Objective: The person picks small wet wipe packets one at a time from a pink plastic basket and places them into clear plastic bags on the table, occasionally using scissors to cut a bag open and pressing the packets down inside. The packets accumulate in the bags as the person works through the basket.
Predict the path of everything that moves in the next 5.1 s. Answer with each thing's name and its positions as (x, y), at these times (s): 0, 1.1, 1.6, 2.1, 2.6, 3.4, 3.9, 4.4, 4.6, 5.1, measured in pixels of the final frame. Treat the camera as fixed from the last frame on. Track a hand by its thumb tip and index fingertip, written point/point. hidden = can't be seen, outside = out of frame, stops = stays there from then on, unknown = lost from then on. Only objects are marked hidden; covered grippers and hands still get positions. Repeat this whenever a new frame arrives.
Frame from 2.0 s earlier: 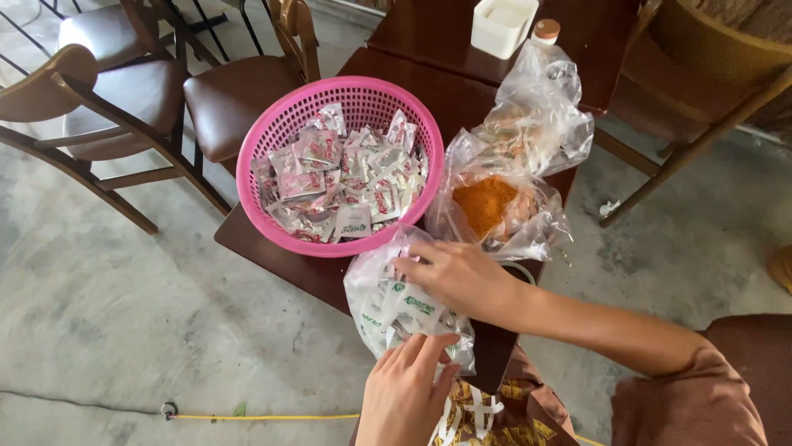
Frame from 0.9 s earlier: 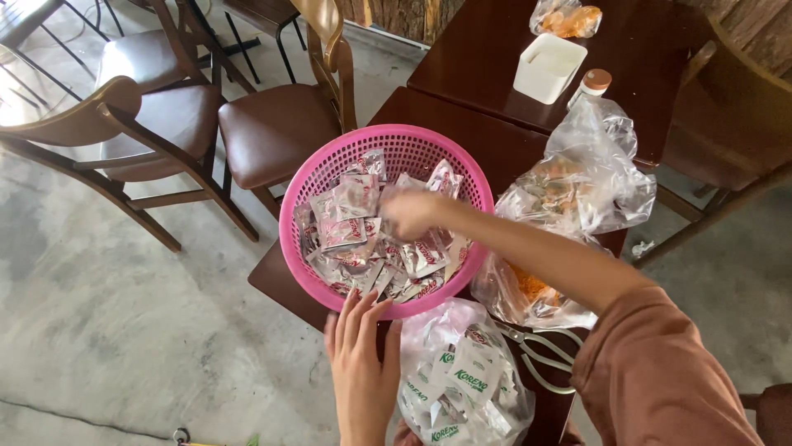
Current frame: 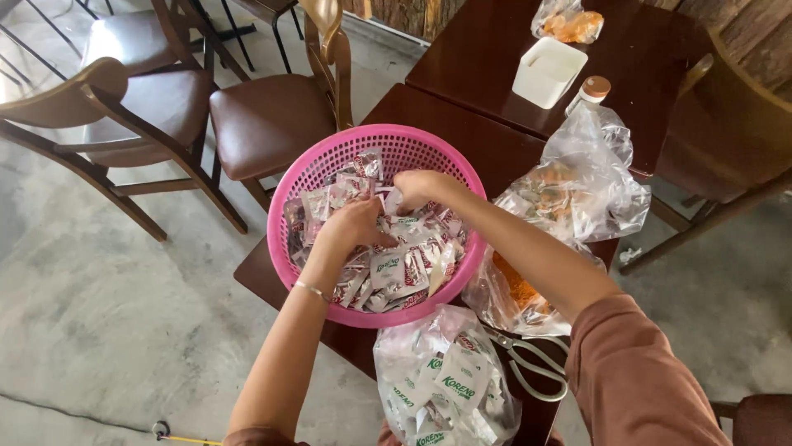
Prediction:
bunch of white Koreno packets: hidden (373, 200) (366, 210) (357, 214) (370, 203) (405, 199) (392, 215) (459, 160) (454, 170) (435, 219)
left hand: (392, 247)/(378, 214) (360, 198)/(358, 196) (351, 216)/(345, 199) (346, 222)/(337, 202) (359, 211)/(352, 194) (372, 233)/(375, 215) (388, 221)/(377, 215) (379, 242)/(383, 240) (384, 242)/(395, 225) (409, 251)/(408, 203)
right hand: (400, 218)/(407, 198) (419, 203)/(395, 182) (394, 252)/(385, 223) (400, 199)/(402, 173) (398, 238)/(401, 206) (408, 189)/(408, 153) (404, 203)/(399, 196) (455, 162)/(471, 156) (456, 182)/(457, 169) (458, 214)/(456, 206)

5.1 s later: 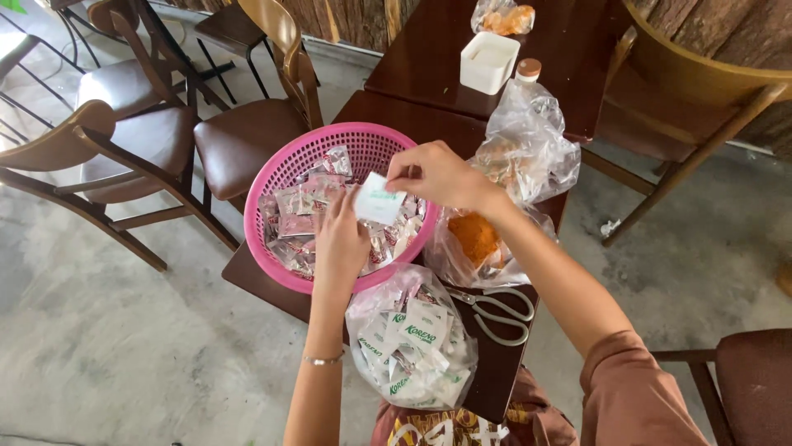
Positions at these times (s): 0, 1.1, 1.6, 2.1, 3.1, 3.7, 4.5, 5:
grey-handled scissors: (486, 307) (482, 307) (559, 338) (480, 361) (449, 346) (470, 333) (502, 299) (483, 287)
bunch of white Koreno packets: (379, 199) (403, 292) (412, 329) (410, 337) (397, 338) (381, 371) (478, 323) (560, 237)
left hand: (364, 233)/(357, 190) (396, 307)/(391, 281) (413, 336)/(401, 312) (422, 344)/(408, 333) (412, 347)/(406, 326) (396, 371)/(389, 350) (492, 328)/(476, 318) (571, 283)/(546, 244)
right hand: (392, 190)/(391, 184) (519, 329)/(507, 303) (567, 364)/(557, 336) (477, 399)/(484, 359) (446, 382)/(472, 362) (469, 358)/(494, 350) (514, 324)/(512, 296) (591, 244)/(587, 242)

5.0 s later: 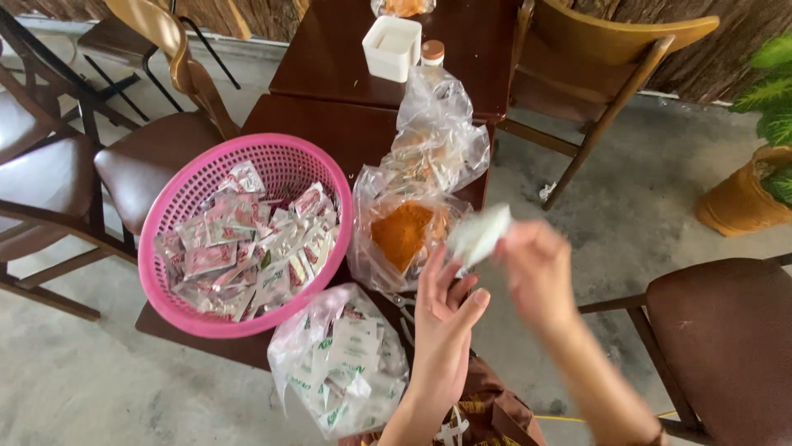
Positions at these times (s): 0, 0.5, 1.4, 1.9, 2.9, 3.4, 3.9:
bunch of white Koreno packets: (478, 237) (438, 141) (433, 118) (443, 85) (326, 348) hidden hidden
left hand: (482, 295)/(456, 254) (496, 315)/(483, 299) (479, 327)/(468, 318) (459, 377)/(451, 352) outside/(395, 406) (365, 405)/(371, 377) (308, 352)/(292, 323)
right hand: (507, 240)/(504, 239) (444, 118)/(439, 121) (432, 104)/(426, 98) (453, 70)/(456, 67) (326, 332)/(322, 313) (258, 267)/(245, 249) (290, 180)/(278, 169)

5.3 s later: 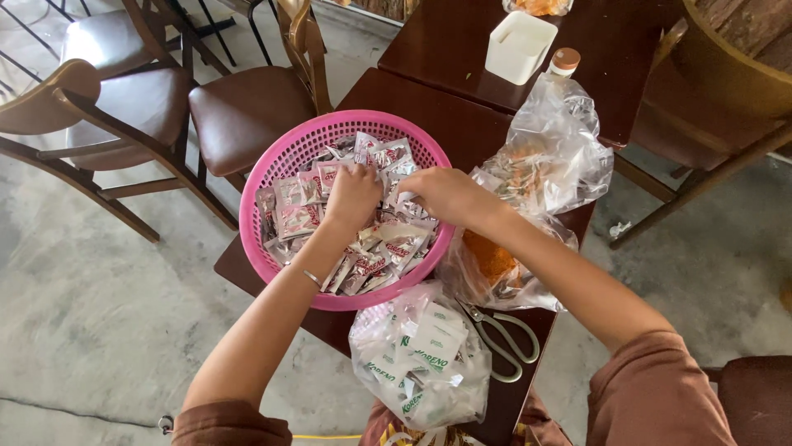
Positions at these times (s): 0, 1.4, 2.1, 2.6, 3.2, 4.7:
bunch of white Koreno packets: hidden (379, 194) (392, 212) (399, 227) (399, 253) (518, 186)
left hand: (369, 195)/(371, 184) (349, 183)/(345, 174) (386, 223)/(390, 201) (412, 241)/(373, 198) (379, 248)/(367, 216) (378, 286)/(369, 253)
right hand: (415, 203)/(400, 194) (381, 195)/(386, 191) (415, 202)/(401, 180) (411, 229)/(409, 214) (405, 240)/(397, 223) (576, 220)/(561, 194)

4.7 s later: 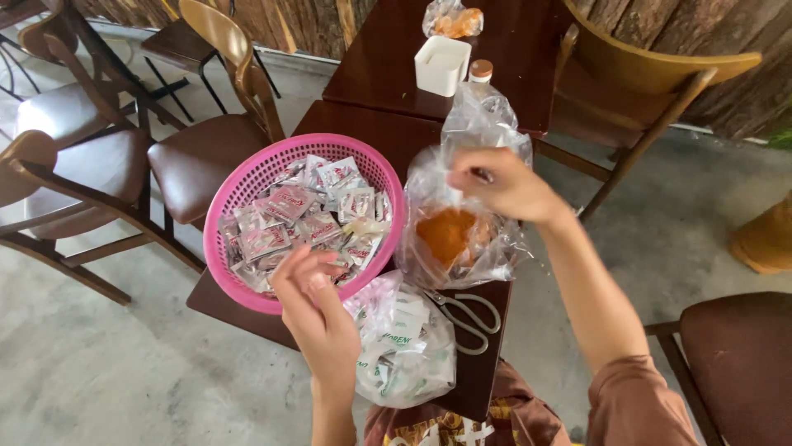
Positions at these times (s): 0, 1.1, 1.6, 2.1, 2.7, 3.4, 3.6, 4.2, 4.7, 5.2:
grey-handled scissors: (455, 311) (455, 311) (455, 311) (471, 319) (536, 342) (462, 377) (461, 366) (450, 362) (429, 362) (505, 320)
bunch of white Koreno packets: (433, 177) (365, 337) (323, 331) (371, 365) (389, 362) (394, 353) (386, 339) (396, 349) (384, 372) (366, 380)
left hand: (318, 273)/(307, 246) (370, 338)/(366, 326) (310, 335)/(320, 314) (362, 365)/(367, 354) (378, 366)/(381, 349) (392, 364)/(384, 333) (384, 345)/(389, 318) (395, 351)/(400, 332) (386, 361)/(393, 349) (361, 374)/(370, 358)
right hand: (484, 196)/(470, 177) (403, 342)/(396, 311) (447, 437)/(439, 410) (492, 337)/(486, 312) (526, 373)/(518, 335) (460, 434)/(483, 380) (462, 410)/(500, 384) (445, 397)/(487, 366) (424, 387)/(456, 364) (497, 351)/(529, 347)

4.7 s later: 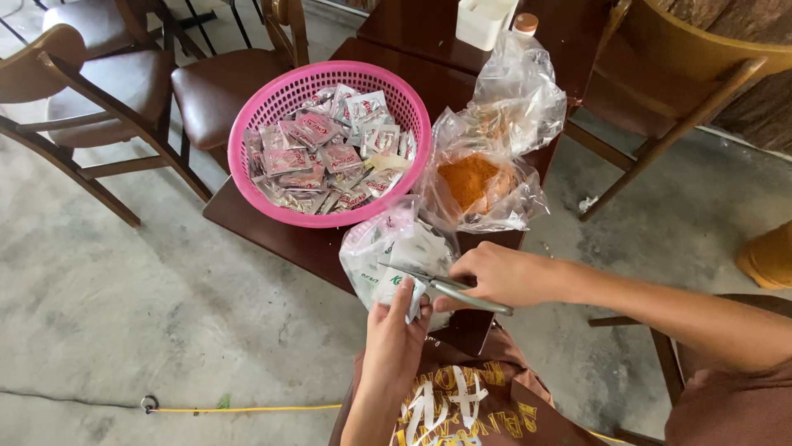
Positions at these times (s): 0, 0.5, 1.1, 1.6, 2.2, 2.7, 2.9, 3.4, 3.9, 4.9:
grey-handled scissors: (445, 287) (526, 259) (461, 231) stops
bunch of white Koreno packets: (398, 292) (383, 294) (491, 260) (557, 167) (499, 107) (490, 95) (492, 96) (489, 77) (484, 69) (502, 79)
left hand: (402, 282)/(410, 274) (379, 287)/(389, 275) (488, 262)/(486, 246) (565, 180)/(533, 150) (574, 239)/(574, 225) (556, 233)/(561, 227) (552, 233)/(558, 228) (550, 238)/(556, 232) (550, 242)/(557, 238) (562, 241)/(570, 237)
right hand: (440, 306)/(470, 294) (515, 285)/(544, 289) (500, 298)/(518, 248) (568, 168)/(557, 165) (499, 96)/(489, 92) (487, 89)/(491, 86) (493, 89)/(479, 83) (500, 71)/(507, 66) (492, 58)/(499, 56) (505, 69)/(507, 71)

